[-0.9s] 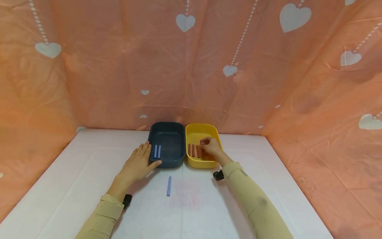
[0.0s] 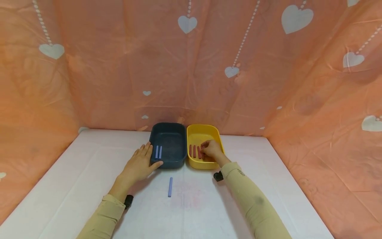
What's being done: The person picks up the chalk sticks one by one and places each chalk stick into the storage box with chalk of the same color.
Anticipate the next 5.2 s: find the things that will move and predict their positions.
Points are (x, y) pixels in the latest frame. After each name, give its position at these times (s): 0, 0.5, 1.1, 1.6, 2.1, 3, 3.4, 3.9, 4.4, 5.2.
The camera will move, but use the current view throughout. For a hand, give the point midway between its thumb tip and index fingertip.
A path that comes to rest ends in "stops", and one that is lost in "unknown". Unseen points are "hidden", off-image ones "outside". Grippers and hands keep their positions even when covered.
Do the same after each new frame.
right hand: (198, 149) (199, 146) (196, 146) (188, 159) (177, 174) (167, 186) (167, 186) (165, 183) (164, 180) (164, 179)

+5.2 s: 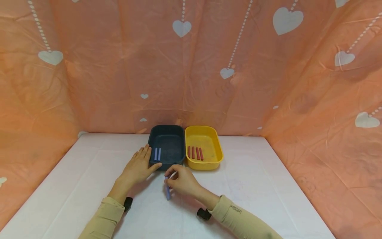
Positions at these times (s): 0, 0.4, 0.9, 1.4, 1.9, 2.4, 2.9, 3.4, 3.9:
blue chalk stick: (167, 189) (168, 179) (170, 165) (168, 154) (165, 153) (165, 155) (163, 156) stops
right hand: (163, 180) (165, 171) (167, 157) (166, 146) (162, 145) (160, 148) (159, 149) stops

